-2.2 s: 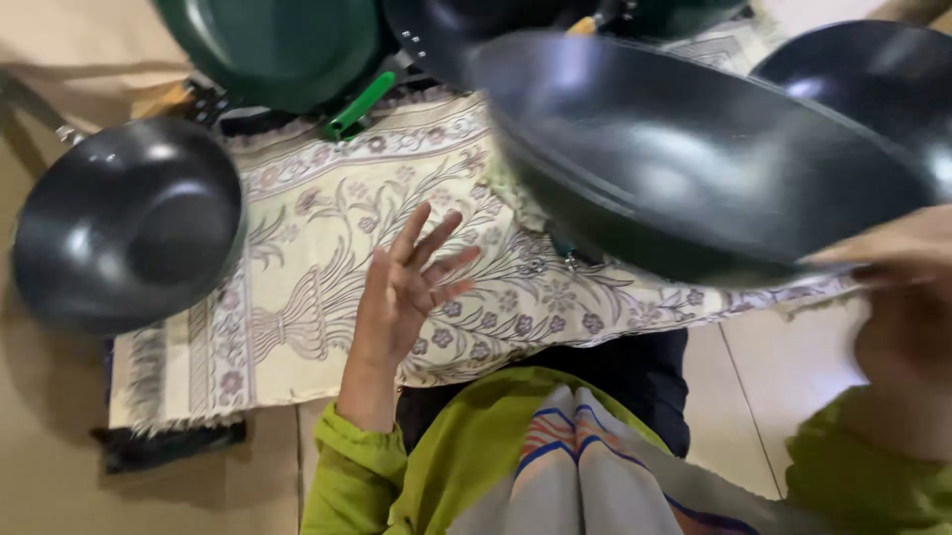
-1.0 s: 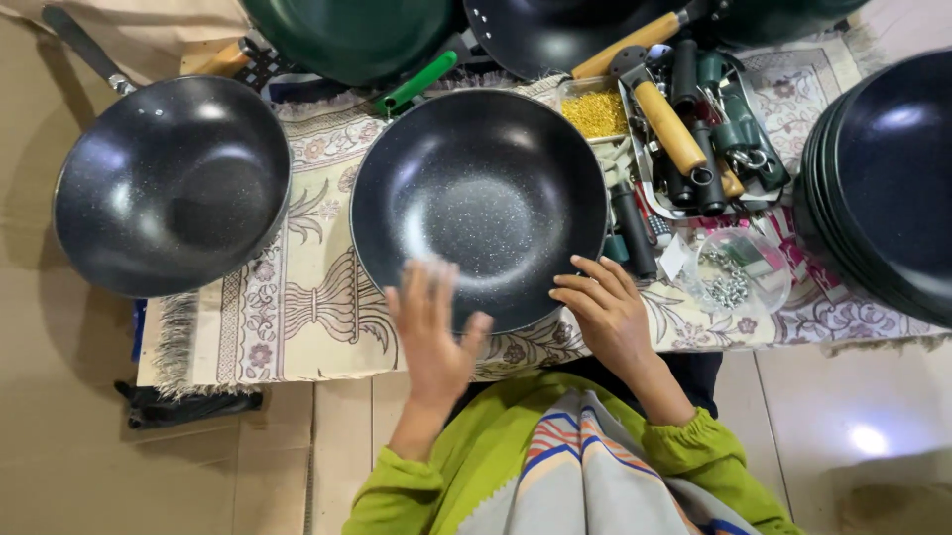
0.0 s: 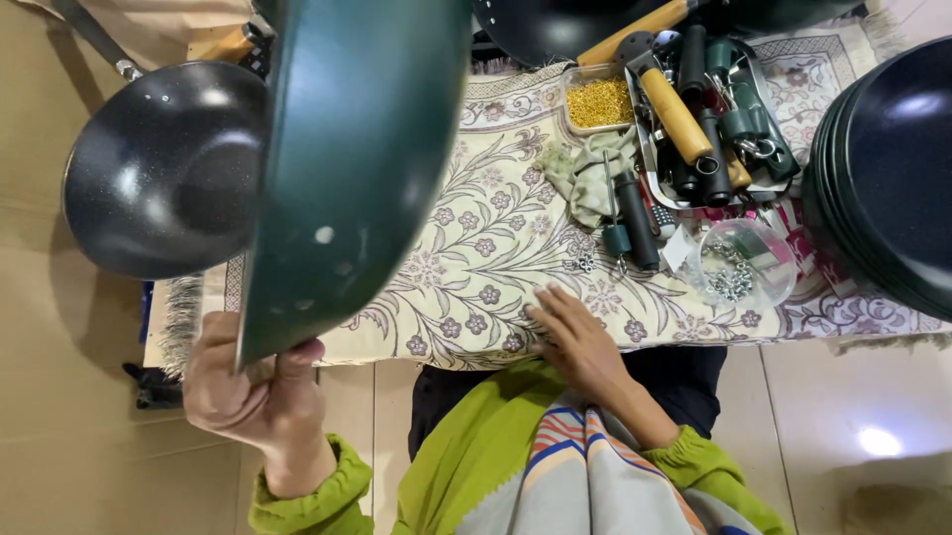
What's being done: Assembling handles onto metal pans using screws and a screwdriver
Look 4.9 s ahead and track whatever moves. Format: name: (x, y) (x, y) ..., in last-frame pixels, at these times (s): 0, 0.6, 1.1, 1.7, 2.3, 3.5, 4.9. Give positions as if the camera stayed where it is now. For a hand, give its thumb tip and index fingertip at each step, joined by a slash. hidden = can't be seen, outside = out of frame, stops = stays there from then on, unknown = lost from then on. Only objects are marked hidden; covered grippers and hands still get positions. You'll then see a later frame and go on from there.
green wok with black interior and no handle: (354, 163) (355, 149) (397, 146) (466, 187) (473, 193) (472, 191) (481, 172)
left hand: (296, 330)/(290, 359) (301, 332)/(288, 365) (351, 314)/(340, 327) (473, 289)/(486, 297) (539, 304)/(544, 281) (528, 305)/(532, 285) (494, 297)/(485, 304)
right hand: (533, 348)/(531, 307) (466, 268)/(456, 230) (433, 250)/(442, 258) (587, 281)/(579, 278) (679, 261)/(671, 252) (604, 256)/(601, 233) (543, 296)/(527, 270)

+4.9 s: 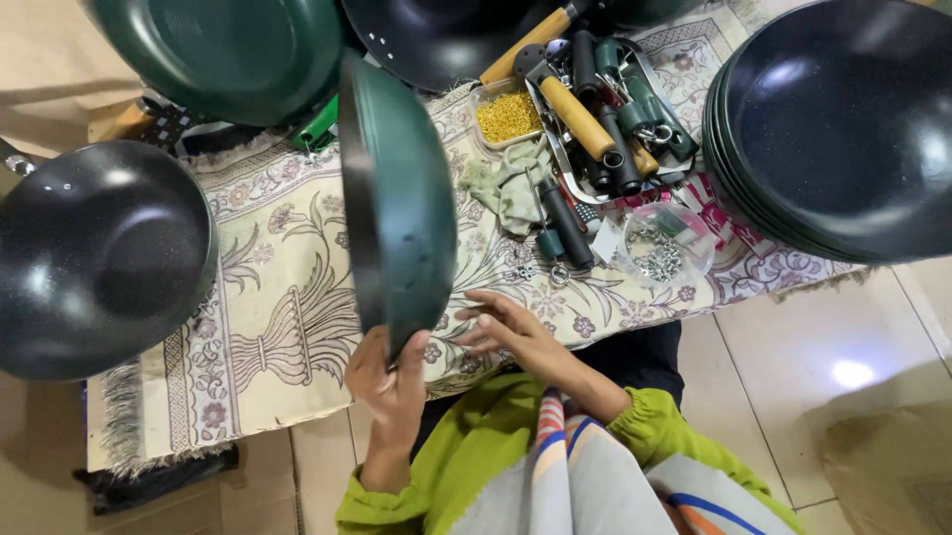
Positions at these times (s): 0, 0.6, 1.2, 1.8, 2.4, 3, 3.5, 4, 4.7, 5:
green wok with black interior and no handle: (397, 208) (330, 259) (389, 266) stops
left hand: (424, 333)/(419, 340) (339, 377)/(328, 345) (439, 348)/(463, 359) (451, 328)/(492, 335) (586, 114)/(566, 77) (598, 121)/(562, 79) (598, 126)/(554, 79) (595, 132)/(553, 79) stops
right hand: (480, 318)/(463, 294) (467, 321)/(475, 277) (493, 265)/(498, 229) (586, 246)/(584, 220) (599, 87)/(605, 61) (569, 89)/(589, 84) (561, 95)/(571, 87) (552, 79)/(565, 80) (567, 74)/(575, 83) (564, 70)/(569, 72)

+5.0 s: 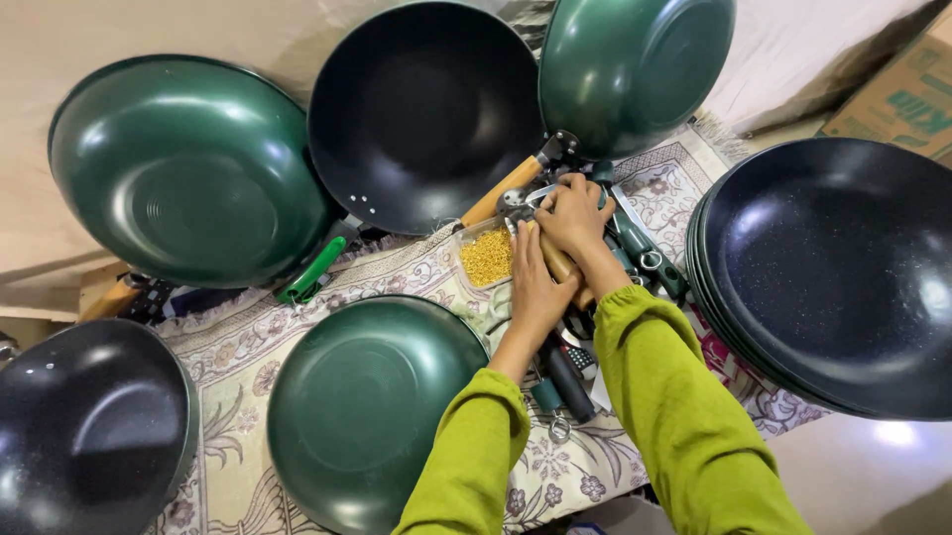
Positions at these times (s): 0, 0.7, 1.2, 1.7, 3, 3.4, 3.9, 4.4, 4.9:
silver metal handle bracket: hidden (631, 159) (604, 194) (617, 193) (531, 271) stops
left hand: (579, 275)/(536, 225) (588, 269)/(542, 222) (588, 267)/(543, 222) (584, 274)/(554, 236) (538, 269)/(538, 268) stops
right hand: (543, 210)/(549, 210) (629, 168)/(629, 163) (610, 199)/(606, 196) (617, 196)/(614, 191) (558, 180)/(548, 179) (548, 183)/(538, 185) (541, 193)/(530, 197) (540, 190)/(537, 192) (537, 184)/(534, 182)

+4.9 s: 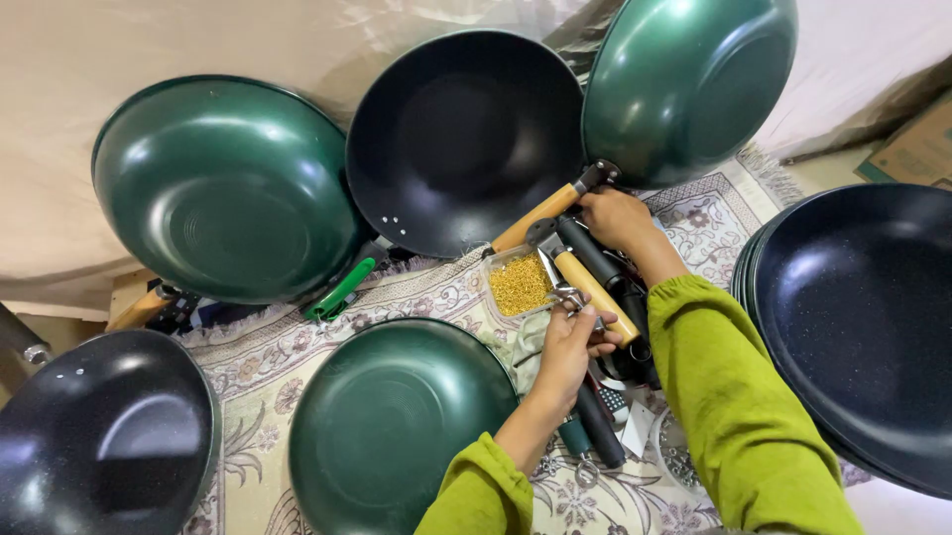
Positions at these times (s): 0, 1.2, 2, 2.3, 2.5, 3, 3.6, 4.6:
silver metal handle bracket: (574, 305) (580, 311) (582, 316) (583, 322) (586, 327) (570, 396) (542, 499) outside
left hand: (588, 308)/(588, 302) (591, 312)/(590, 306) (592, 317)/(591, 310) (594, 320)/(592, 315) (596, 327)/(593, 320) (585, 396)/(579, 381) (560, 518)/(554, 504) outside
right hand: (585, 212)/(581, 209) (594, 204)/(590, 202) (594, 211)/(588, 210) (603, 213)/(596, 207) (619, 215)/(615, 206) (652, 298)/(652, 278) (577, 526)/(569, 483) (573, 511)/(561, 502)

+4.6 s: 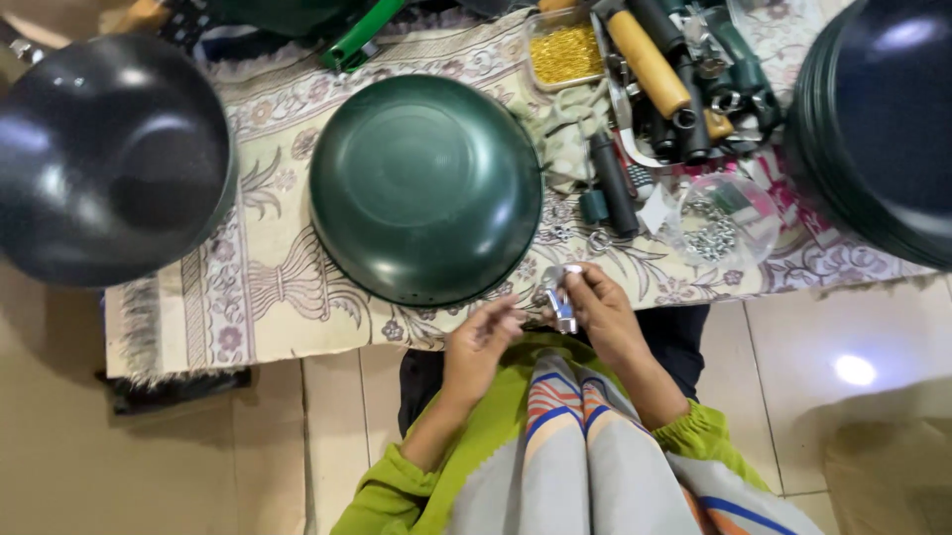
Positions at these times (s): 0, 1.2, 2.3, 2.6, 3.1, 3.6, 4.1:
green wok with black interior and no handle: (425, 190) (438, 185) (436, 175) (432, 184) (424, 210) (426, 196) (419, 181)
silver metal handle bracket: (559, 299) (552, 239) (556, 249) (557, 251) (546, 264) (533, 278) (549, 282)
left hand: (513, 321)/(513, 296) (352, 270)/(327, 251) (305, 161)/(309, 156) (308, 193)/(311, 178) (305, 244)/(325, 236) (312, 243)/(332, 220) (424, 278)/(436, 266)
right hand: (571, 277)/(559, 272) (539, 246)/(554, 200) (532, 258)/(549, 209) (532, 259)/(552, 208) (521, 275)/(541, 223) (522, 262)/(523, 251) (542, 288)/(560, 252)

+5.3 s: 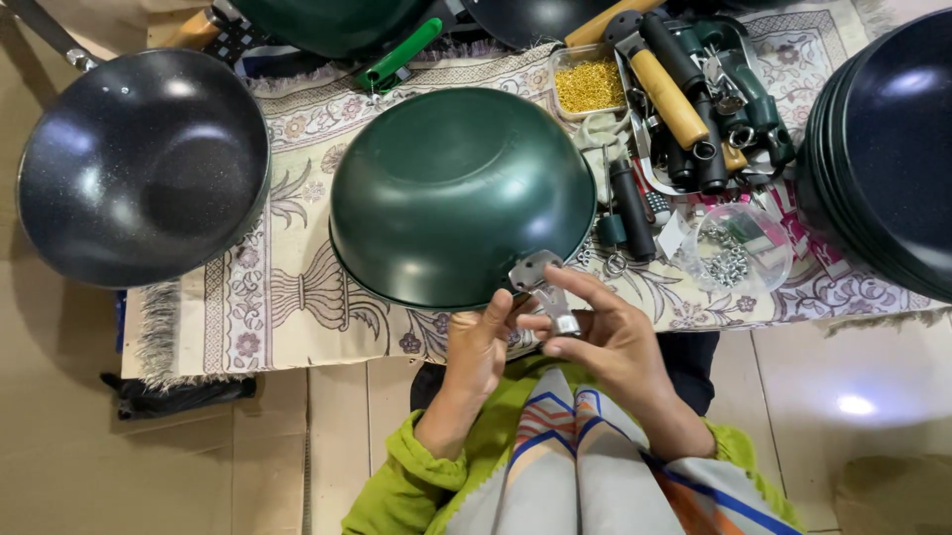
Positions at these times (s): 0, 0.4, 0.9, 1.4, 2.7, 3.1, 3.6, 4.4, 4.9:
green wok with black interior and no handle: (463, 199) (456, 203) (454, 199) (463, 204) (457, 207) (450, 207) (461, 214) (495, 213) (496, 212)
silver metal handle bracket: (544, 290) (524, 296) (516, 304) (520, 301) (509, 309) (491, 313) (490, 323) (512, 328) (512, 326)
left hand: (510, 288)/(504, 263) (498, 284)/(480, 258) (500, 289)/(482, 260) (471, 299)/(486, 289) (514, 287)/(481, 254) (487, 289)/(460, 260) (488, 301)/(467, 271) (508, 312)/(493, 285) (506, 306)/(488, 277)
right hand: (543, 351)/(551, 275) (533, 347)/(541, 283) (536, 330)/(521, 330) (541, 332)/(529, 329) (523, 349)/(519, 333) (599, 293)/(602, 278) (595, 263)/(593, 253) (593, 242)/(605, 246) (587, 245)/(596, 248)

